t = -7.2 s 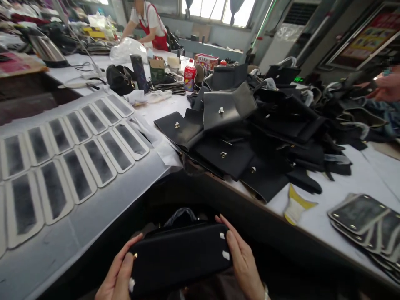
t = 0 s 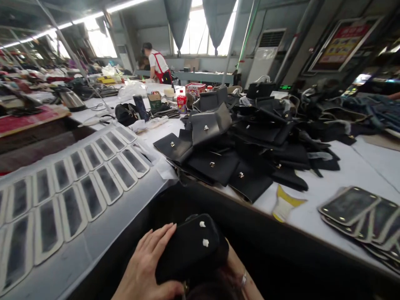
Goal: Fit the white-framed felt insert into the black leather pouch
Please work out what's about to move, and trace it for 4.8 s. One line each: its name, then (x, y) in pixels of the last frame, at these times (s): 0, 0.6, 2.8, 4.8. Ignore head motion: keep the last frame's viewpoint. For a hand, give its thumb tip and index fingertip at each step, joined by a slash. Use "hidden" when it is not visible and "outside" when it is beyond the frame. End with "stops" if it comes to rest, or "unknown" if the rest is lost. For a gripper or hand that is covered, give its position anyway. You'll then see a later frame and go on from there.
black leather pouch: (189, 250) (188, 247) outside outside

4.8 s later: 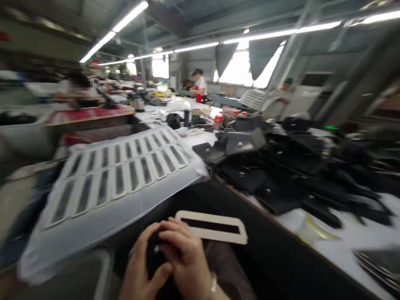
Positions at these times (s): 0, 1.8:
black leather pouch: (159, 262) (144, 288)
left hand: (168, 267)/(158, 231) (133, 283)/(123, 259)
right hand: (156, 249)/(151, 243) (153, 290)/(150, 276)

